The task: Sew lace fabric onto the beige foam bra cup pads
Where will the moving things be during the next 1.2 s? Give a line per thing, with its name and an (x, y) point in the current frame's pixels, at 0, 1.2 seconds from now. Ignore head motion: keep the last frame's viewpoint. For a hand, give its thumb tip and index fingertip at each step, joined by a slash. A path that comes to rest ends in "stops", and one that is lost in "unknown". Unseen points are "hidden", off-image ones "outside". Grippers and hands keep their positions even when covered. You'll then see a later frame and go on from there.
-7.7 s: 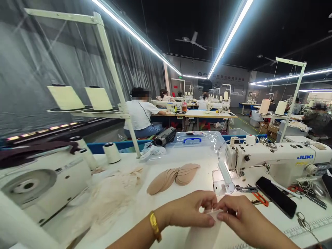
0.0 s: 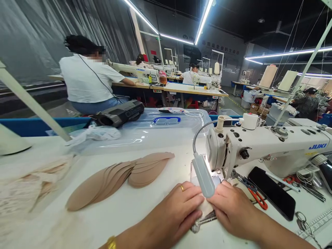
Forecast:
left hand: (198, 208)/(203, 212) (204, 195)/(211, 197)
right hand: (218, 205)/(208, 208) (221, 197)/(217, 203)

